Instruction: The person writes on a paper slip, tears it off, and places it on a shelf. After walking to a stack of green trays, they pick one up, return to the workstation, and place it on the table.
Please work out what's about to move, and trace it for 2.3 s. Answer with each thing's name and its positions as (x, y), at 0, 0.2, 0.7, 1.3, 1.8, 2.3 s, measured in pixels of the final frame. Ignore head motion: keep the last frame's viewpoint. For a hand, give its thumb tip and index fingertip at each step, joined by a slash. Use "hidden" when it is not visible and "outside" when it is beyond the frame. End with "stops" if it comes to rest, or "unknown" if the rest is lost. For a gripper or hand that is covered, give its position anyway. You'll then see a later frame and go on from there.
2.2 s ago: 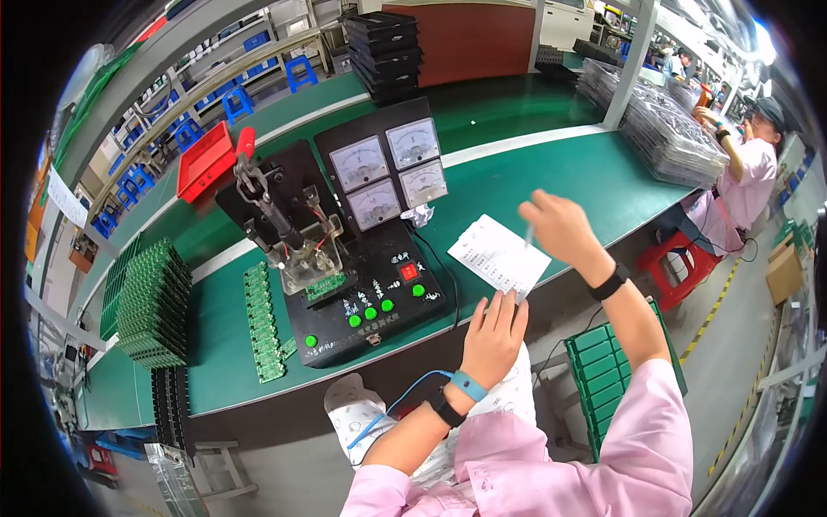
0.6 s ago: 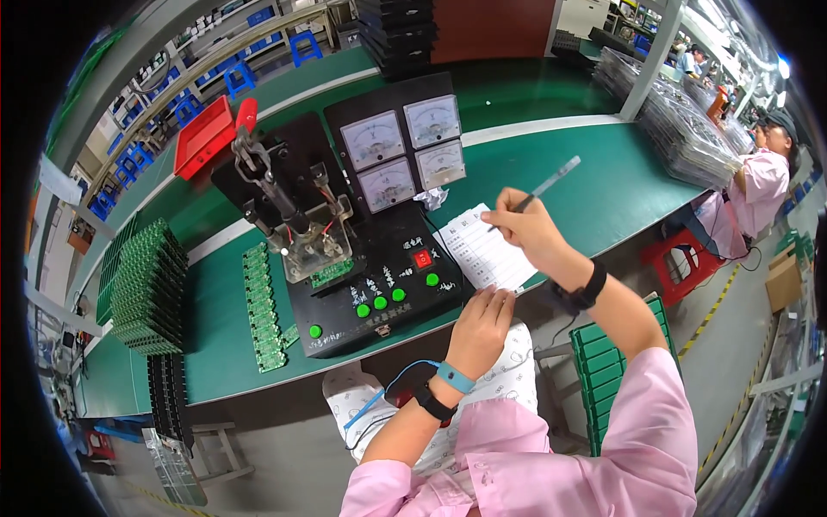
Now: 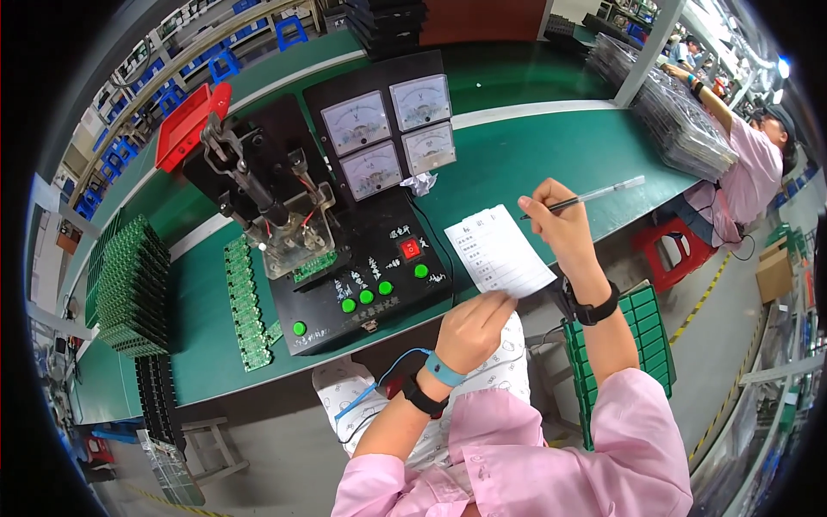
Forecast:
pen with black grip and clear cap: (584, 198) (548, 203) (527, 205) stops
left hand: (498, 317)/(509, 303) (501, 324)/(513, 313) (494, 334)/(506, 324) (478, 314)/(489, 297) stops
right hand: (517, 202)/(534, 213) (492, 225)/(511, 230) (475, 219)/(495, 221) (477, 225)/(494, 228) stops

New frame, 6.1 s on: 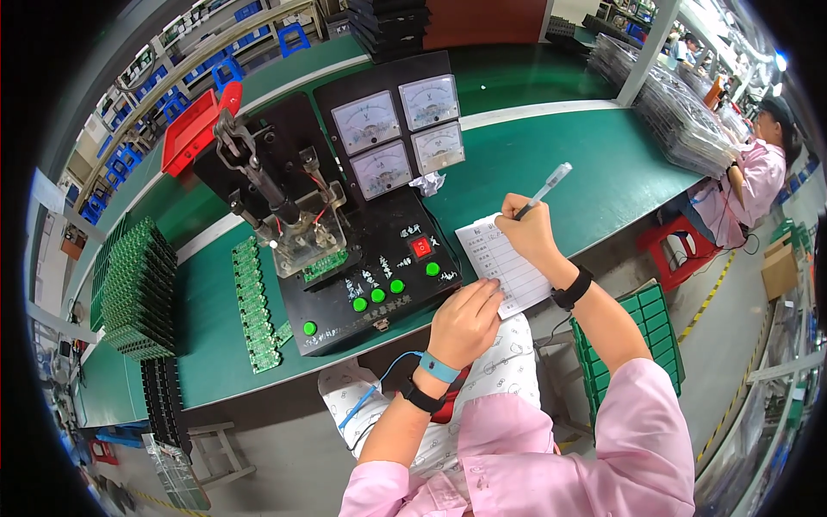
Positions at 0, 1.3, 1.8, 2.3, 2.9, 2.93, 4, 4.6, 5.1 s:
pen with black grip and clear cap: (539, 195) (565, 183) (554, 204) (565, 194) (536, 200) (536, 200) (543, 218) stops
left hand: (489, 309)/(499, 295) (510, 306)/(506, 298) (506, 305)/(505, 295) (505, 309)/(504, 301) (499, 310)/(503, 299) stops
right hand: (501, 218)/(515, 222) (516, 199)/(532, 205) (506, 218)/(523, 224) (504, 214)/(526, 215) (494, 229)/(510, 231) (494, 229)/(510, 231) (500, 238)/(513, 241) stops

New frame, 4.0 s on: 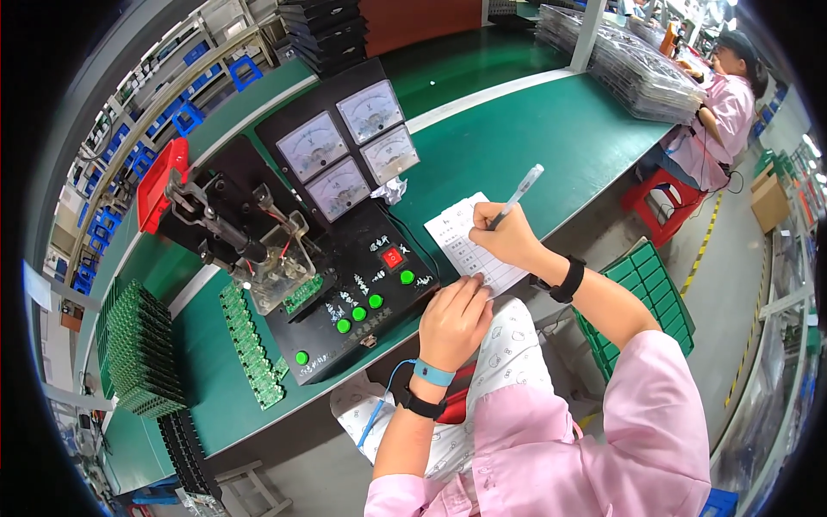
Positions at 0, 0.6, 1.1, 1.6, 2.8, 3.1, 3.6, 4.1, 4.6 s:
pen with black grip and clear cap: (513, 200) (515, 198) (515, 198) (517, 198) (532, 198) (525, 200) (528, 209) stops

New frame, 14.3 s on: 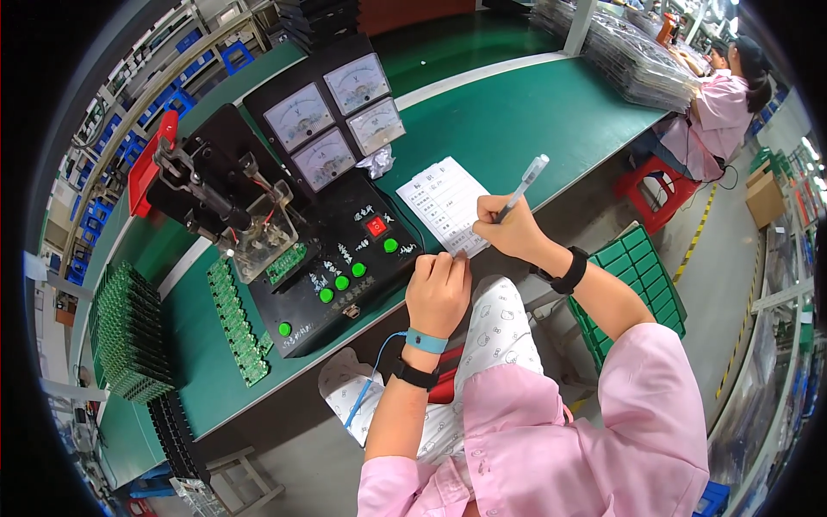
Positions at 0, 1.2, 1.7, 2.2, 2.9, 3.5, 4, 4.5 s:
pen with black grip and clear cap: (518, 193) (529, 190) (529, 190) (529, 190) (506, 166) stops
small piece of clear tape: hidden hidden hidden hidden (487, 238) (488, 239) (488, 238) (499, 251)
left hand: (463, 263)/(462, 258) (462, 262)/(464, 254) (462, 262)/(463, 255) (463, 262)/(463, 255) (455, 248)/(454, 244) stops
right hand: (479, 222)/(496, 224) (482, 220)/(500, 220) (482, 220)/(499, 221) (485, 217)/(503, 220) (523, 157)/(503, 144) (497, 238)/(496, 229) (496, 235)/(496, 234) (510, 250)/(512, 250)

